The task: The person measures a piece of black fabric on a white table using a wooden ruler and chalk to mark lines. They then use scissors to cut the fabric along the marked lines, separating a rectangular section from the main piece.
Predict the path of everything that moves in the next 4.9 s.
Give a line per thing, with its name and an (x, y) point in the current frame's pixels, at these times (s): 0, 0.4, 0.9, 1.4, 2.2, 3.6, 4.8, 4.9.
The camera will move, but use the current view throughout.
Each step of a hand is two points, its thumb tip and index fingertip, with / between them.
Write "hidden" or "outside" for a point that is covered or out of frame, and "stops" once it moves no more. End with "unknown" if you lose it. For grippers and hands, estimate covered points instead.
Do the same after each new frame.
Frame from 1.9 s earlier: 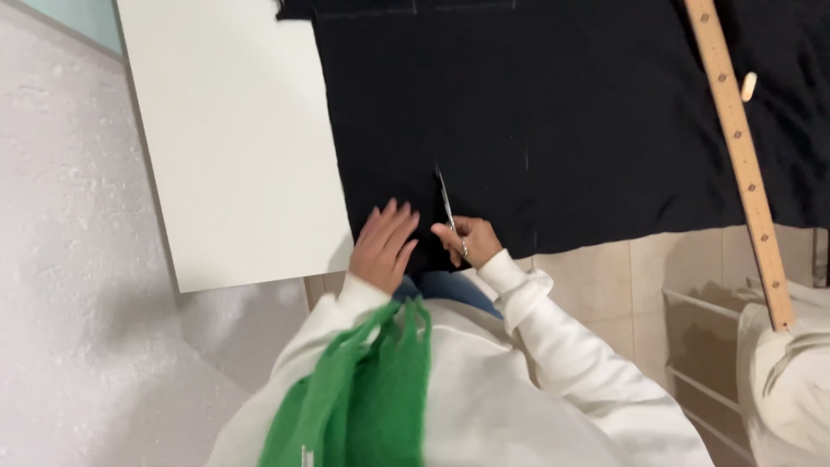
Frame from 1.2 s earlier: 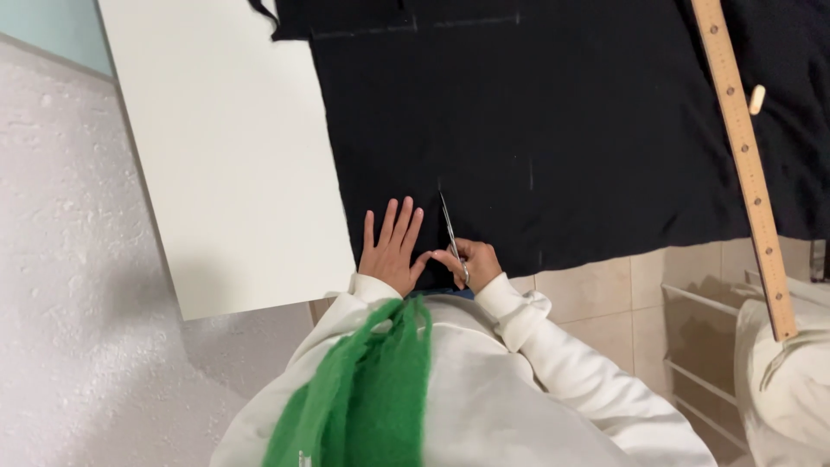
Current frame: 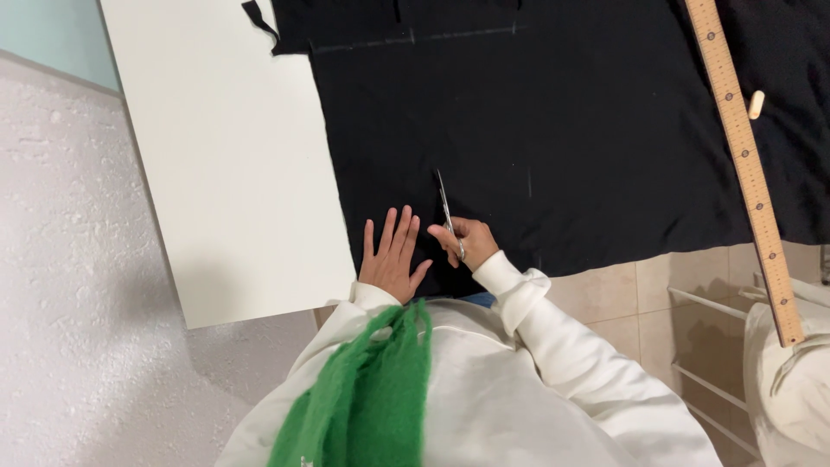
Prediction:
metal scissors: (449, 221) (447, 207) (447, 197) (445, 186) (443, 160) (437, 131) (431, 88) (432, 89)
right hand: (431, 229)/(442, 245) (430, 216)/(441, 234) (426, 204)/(441, 223) (424, 190)/(438, 211) (420, 164)/(435, 187) (414, 132)/(432, 156) (410, 90)/(430, 120) (409, 92)/(430, 121)

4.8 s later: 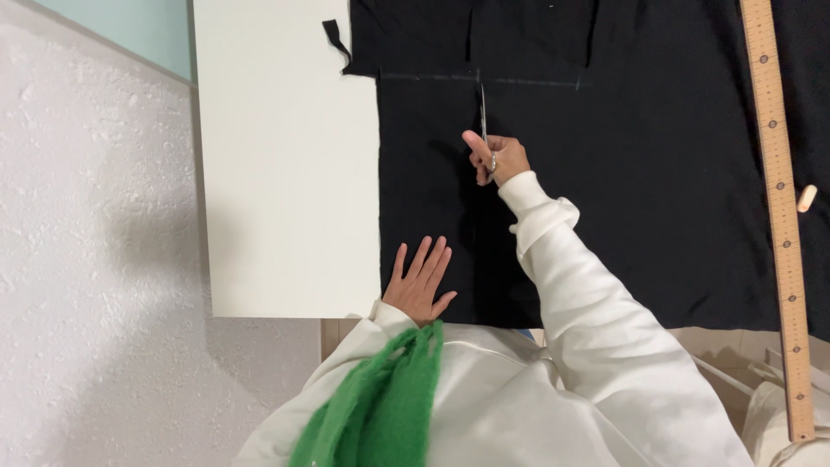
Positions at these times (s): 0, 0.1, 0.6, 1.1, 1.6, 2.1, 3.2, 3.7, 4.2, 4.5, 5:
metal scissors: (485, 135) (486, 135) (485, 125) (488, 117) (485, 110) (564, 255) (480, 367) (473, 342) (470, 341) (473, 337) (479, 328)
left hand: (453, 294)/(446, 248) (453, 294)/(446, 248) (454, 295)/(446, 249) (454, 295)/(447, 249) (451, 295)/(444, 248) (457, 292)/(450, 244) (456, 302)/(456, 298) (459, 307)/(457, 300) (459, 306)/(457, 303) (462, 309)/(461, 307) (464, 310)/(465, 310)
right hand: (465, 134)/(478, 164) (463, 135)/(477, 164) (463, 122)/(478, 153) (465, 109)/(480, 141) (462, 103)/(476, 133) (526, 263)/(541, 266) (468, 380)/(470, 378) (454, 357)/(461, 360) (451, 356)/(461, 364) (457, 348)/(459, 350) (460, 339)/(462, 341)

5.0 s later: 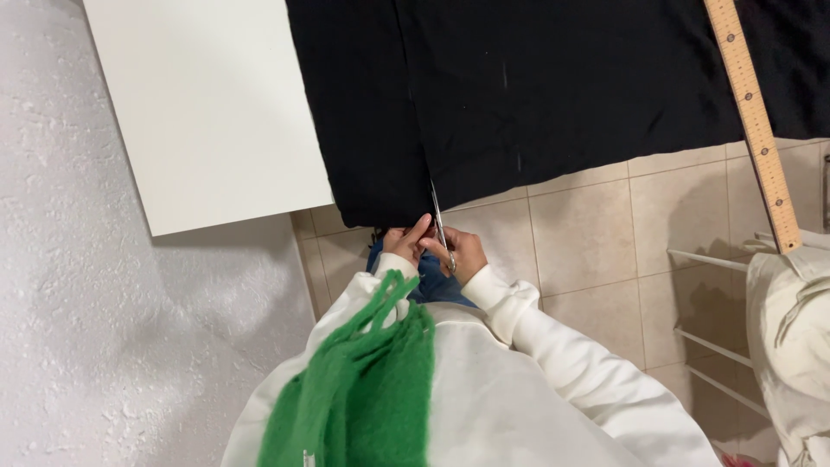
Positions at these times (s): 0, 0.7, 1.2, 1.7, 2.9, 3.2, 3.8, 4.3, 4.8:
metal scissors: (440, 226) (440, 212) (440, 210) (439, 216) (441, 199) (441, 189) (444, 185) (421, 179) (422, 175)
left hand: (424, 219)/(425, 220) (423, 224)/(429, 221) (421, 230)/(427, 229) (400, 167)/(391, 139) (410, 183)/(382, 140) (414, 184)/(382, 142) (419, 187)/(384, 147) (401, 215)/(365, 171) (401, 218)/(367, 174)
right hand: (421, 240)/(426, 246) (424, 225)/(433, 240) (421, 220)/(428, 232) (421, 228)/(437, 244) (421, 206)/(438, 228) (423, 198)/(440, 221) (426, 193)/(445, 213) (403, 191)/(419, 212) (402, 181)/(419, 202)

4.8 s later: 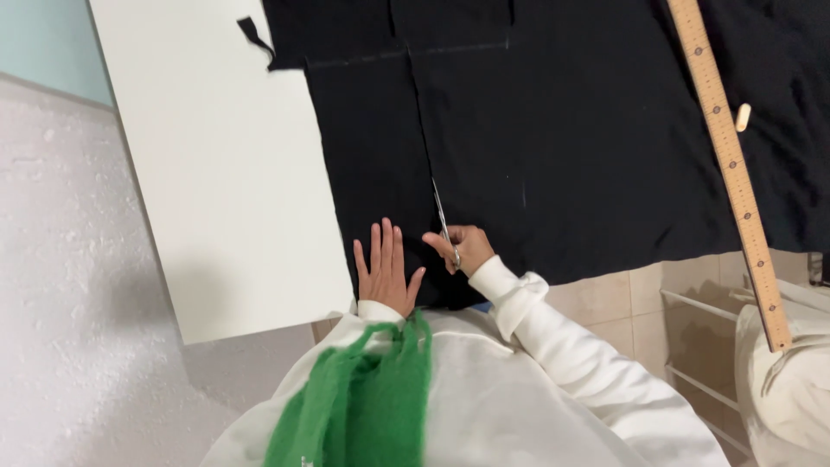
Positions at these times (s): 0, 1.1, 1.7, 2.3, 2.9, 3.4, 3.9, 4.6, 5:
metal scissors: (444, 226) (447, 194) (447, 172) (444, 154) (442, 133) (437, 132) (439, 119) (438, 96) (436, 80)
left hand: (422, 265)/(392, 224) (403, 155)/(378, 113) (404, 153)/(379, 110) (404, 151)/(379, 108) (404, 151)/(379, 106) (394, 101)/(368, 55) (386, 89)/(362, 42) stops
right hand: (424, 231)/(439, 251) (427, 199)/(445, 221) (427, 176)/(442, 199) (424, 159)/(441, 184) (419, 135)/(435, 162) (416, 135)/(437, 161) (418, 123)/(438, 152) (414, 101)/(434, 130) (413, 83)/(433, 116)

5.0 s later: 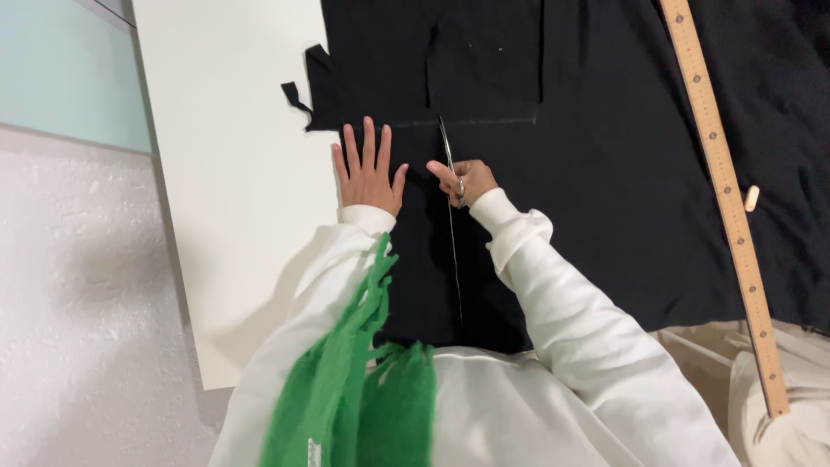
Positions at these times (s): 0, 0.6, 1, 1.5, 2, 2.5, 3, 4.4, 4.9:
metal scissors: (450, 162) (452, 172) (557, 254) (588, 270) (581, 274) (618, 244) (494, 116) (489, 70) (480, 69)
left hand: (406, 169)/(384, 128) (406, 169)/(385, 128) (404, 173)/(380, 135) (453, 262)/(442, 222) (454, 261)/(443, 221) (454, 250)/(437, 213) (398, 108)/(348, 95) (374, 111)/(321, 125) (374, 119)/(325, 128)
right hand: (428, 166)/(447, 193) (435, 174)/(447, 200) (524, 261)/(533, 265) (560, 280)/(591, 271) (555, 277)/(588, 271) (590, 255)/(609, 237) (496, 137)/(498, 133) (504, 90)/(507, 83) (495, 92)/(498, 82)

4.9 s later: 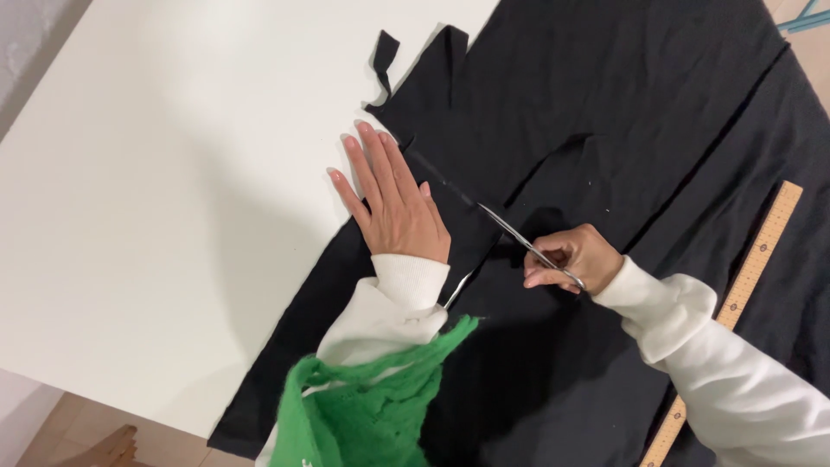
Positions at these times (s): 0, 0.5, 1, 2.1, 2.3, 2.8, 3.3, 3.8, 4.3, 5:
metal scissors: (533, 250) (524, 238) (508, 224) (483, 207) (471, 203) (464, 191) (720, 304) (643, 440) (641, 364) (610, 436)
left hand: (426, 183)/(377, 132) (414, 187)/(373, 135) (413, 193)/(369, 144) (416, 199)/(369, 149) (419, 201)/(370, 151) (426, 197)/(372, 151) (475, 188)/(433, 129) (503, 216)/(475, 143) (544, 334)/(548, 285) (513, 399)/(526, 354)
right hand: (526, 282)/(532, 276) (522, 274)/(525, 266) (509, 261)/(512, 255) (483, 242)/(487, 238) (471, 236)/(474, 231) (461, 230)/(474, 222) (676, 327)/(669, 325) (621, 453)/(621, 450) (623, 395)/(640, 381) (591, 459)/(602, 444)

